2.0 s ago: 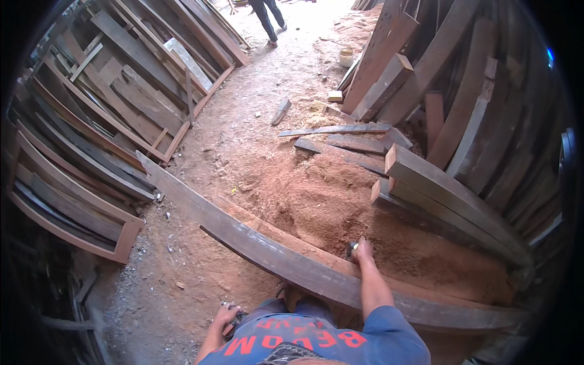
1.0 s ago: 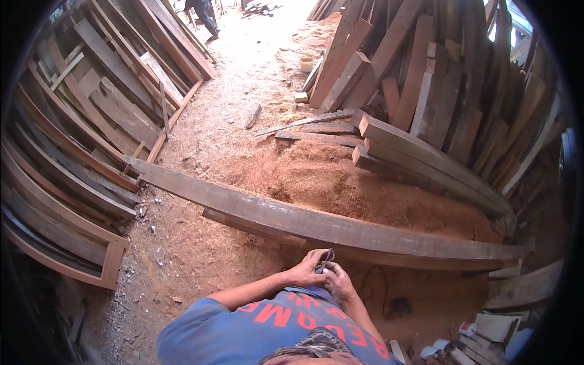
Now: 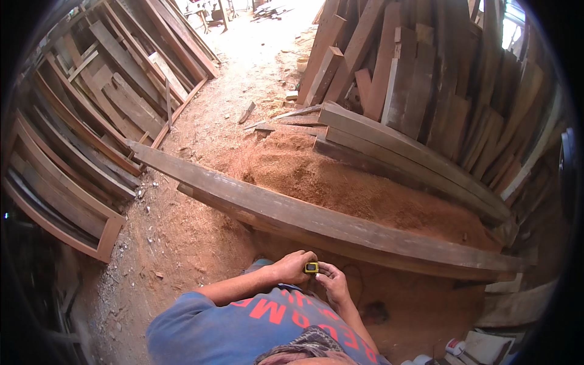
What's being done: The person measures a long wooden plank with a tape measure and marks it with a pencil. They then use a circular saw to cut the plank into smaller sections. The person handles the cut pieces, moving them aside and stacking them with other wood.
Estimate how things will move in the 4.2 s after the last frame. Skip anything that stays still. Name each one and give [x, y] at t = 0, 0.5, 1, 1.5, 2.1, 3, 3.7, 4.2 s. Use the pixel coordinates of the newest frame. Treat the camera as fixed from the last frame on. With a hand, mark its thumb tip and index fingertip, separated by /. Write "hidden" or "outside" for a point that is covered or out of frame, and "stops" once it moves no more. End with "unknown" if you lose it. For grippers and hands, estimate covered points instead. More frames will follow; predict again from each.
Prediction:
yellow and black tape measure: [310, 267] [320, 276] [300, 266] [278, 249] [257, 239] [260, 231] [298, 237] [345, 242]
left hand: [312, 276]/[316, 260] [322, 287]/[324, 272] [307, 272]/[308, 266] [291, 253]/[280, 252] [268, 243]/[259, 239] [259, 230]/[250, 226] [293, 235]/[285, 233] [343, 243]/[340, 241]
right hand: [316, 276]/[317, 264] [331, 281]/[338, 276] [449, 235]/[457, 230] [439, 238]/[439, 238] [389, 245]/[386, 246] [421, 266]/[418, 265] [436, 251]/[433, 251] [472, 252]/[470, 252]

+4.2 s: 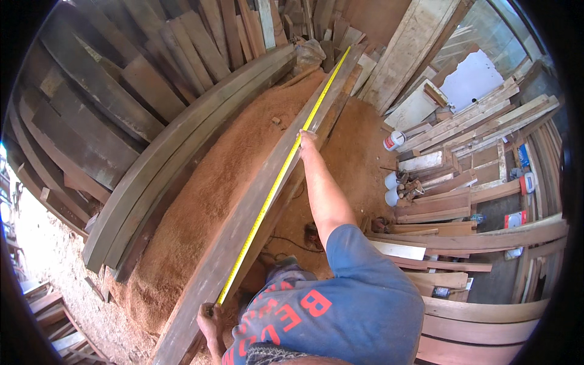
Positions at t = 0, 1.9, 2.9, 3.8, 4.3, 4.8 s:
yellow and black tape measure: [214, 310] [196, 300] [189, 318] [210, 315] [203, 312] [177, 299]
black marking pencil: hidden hidden [193, 308] [143, 313] hidden hidden
left hand: [216, 306]/[214, 307] [192, 303]/[189, 304] [181, 322]/[179, 321] [205, 321]/[204, 320] [200, 317]/[198, 317] [176, 293]/[165, 292]
right hand: [299, 129]/[298, 130] outside [189, 311]/[186, 308] [143, 317]/[142, 316] unknown

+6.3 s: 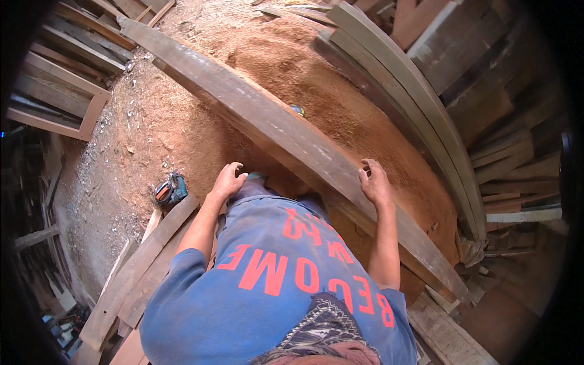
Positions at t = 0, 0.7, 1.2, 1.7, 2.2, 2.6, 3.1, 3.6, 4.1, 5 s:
long grey-brown wooden plank: [287, 130] [287, 130] [284, 146] [262, 156] [267, 159] [277, 166] [272, 157] [277, 139] [286, 133] [301, 131]
left hand: [245, 175]/[240, 166] [192, 119]/[193, 113] [221, 63]/[219, 62] [225, 76]/[216, 81] [215, 83]/[214, 87] [202, 85]/[213, 86] [216, 86]/[218, 88] [243, 84]/[231, 93] [244, 78]/[235, 86] [347, 160]/[348, 142]
right hand: [360, 171]/[362, 162] [251, 169]/[257, 163] [227, 147]/[232, 144] [248, 83]/[259, 90] [245, 87]/[260, 95] [287, 109]/[292, 119] [319, 133]/[321, 139] [256, 144]/[256, 147] [267, 151]/[267, 152] [282, 227]/[283, 228]

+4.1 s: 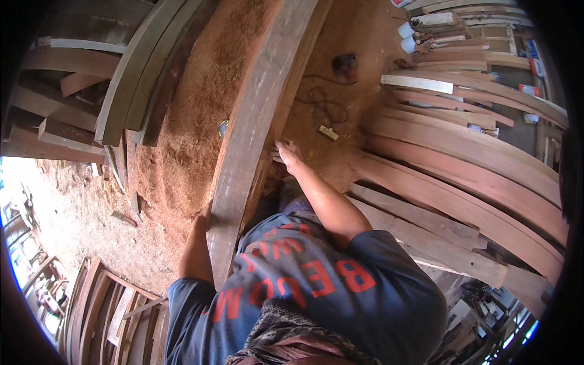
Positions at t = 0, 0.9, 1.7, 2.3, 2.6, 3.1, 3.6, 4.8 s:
red and silver circular saw: [344, 68] [344, 68] [351, 65] [351, 85] [356, 112] [344, 116] [309, 151] [284, 175]
left hand: [211, 196]/[222, 201] [261, 61]/[241, 66] [240, 90]/[220, 92] [265, 56]/[242, 58] [236, 128]/[214, 133] [225, 149]/[215, 155] [207, 199]/[199, 204] [209, 198]/[208, 204]
right hand: [276, 143]/[277, 143] [343, 107]/[343, 106] [349, 70]/[347, 72] [352, 87]/[352, 85] [368, 120]/[364, 115] [356, 129]/[354, 121] [325, 164]/[322, 156] [297, 191]/[299, 183]

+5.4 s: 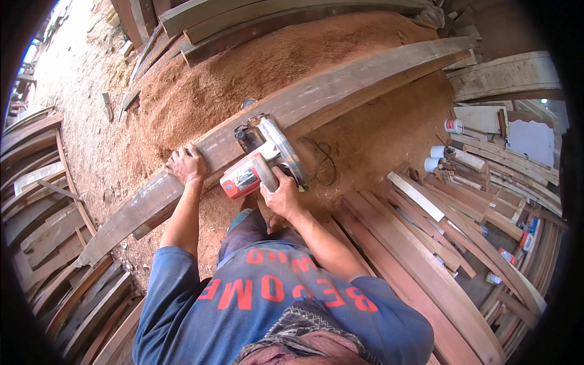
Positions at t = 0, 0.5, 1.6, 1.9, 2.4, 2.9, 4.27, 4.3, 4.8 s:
long grey-brown wooden plank: [267, 111] [267, 111] [267, 111] [267, 111] [267, 111] [267, 111] [261, 122] [262, 121] [263, 133]
red and silver circular saw: [262, 160] [258, 154] [250, 140] [248, 137] [244, 129] [238, 121] [327, 179] stops
left hand: [190, 144]/[185, 150] [190, 145]/[184, 150] [189, 146]/[183, 151] [189, 146]/[183, 151] [191, 147]/[184, 152] [189, 146]/[183, 150] [156, 196]/[164, 191] [157, 197]/[166, 192] [160, 198]/[170, 199]
right hand: [262, 184]/[267, 177] [257, 176]/[262, 171] [243, 164]/[250, 156] [242, 160]/[248, 153] [236, 148]/[242, 143] [228, 135]/[235, 128] [329, 192]/[334, 182] [329, 192]/[334, 182] [327, 188]/[335, 178]

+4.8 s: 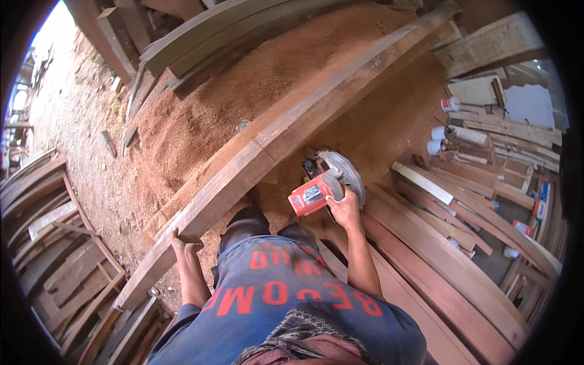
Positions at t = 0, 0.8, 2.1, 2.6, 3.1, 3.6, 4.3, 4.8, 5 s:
long grey-brown wooden plank: [262, 149] [254, 173] [251, 174] [275, 163] [274, 167] [268, 156] [274, 154] [275, 159] [280, 157]
red and silver circular saw: [328, 185] [367, 162] [348, 160] [348, 160] [348, 160] [348, 160] hidden hidden hidden
left hand: [175, 227]/[185, 226] [174, 254]/[179, 246] [178, 251]/[185, 243] [203, 236]/[204, 244] [213, 200]/[213, 195] [203, 193]/[210, 186] [177, 198]/[176, 200] [213, 237]/[215, 225] [215, 229]/[215, 217]
right hand: [329, 196]/[334, 184] [361, 166]/[362, 159] [292, 189]/[289, 176] [275, 180]/[272, 176] [290, 175]/[277, 179] [290, 166]/[290, 171] [309, 131]/[312, 123] [296, 107]/[306, 106] [298, 104]/[309, 104]

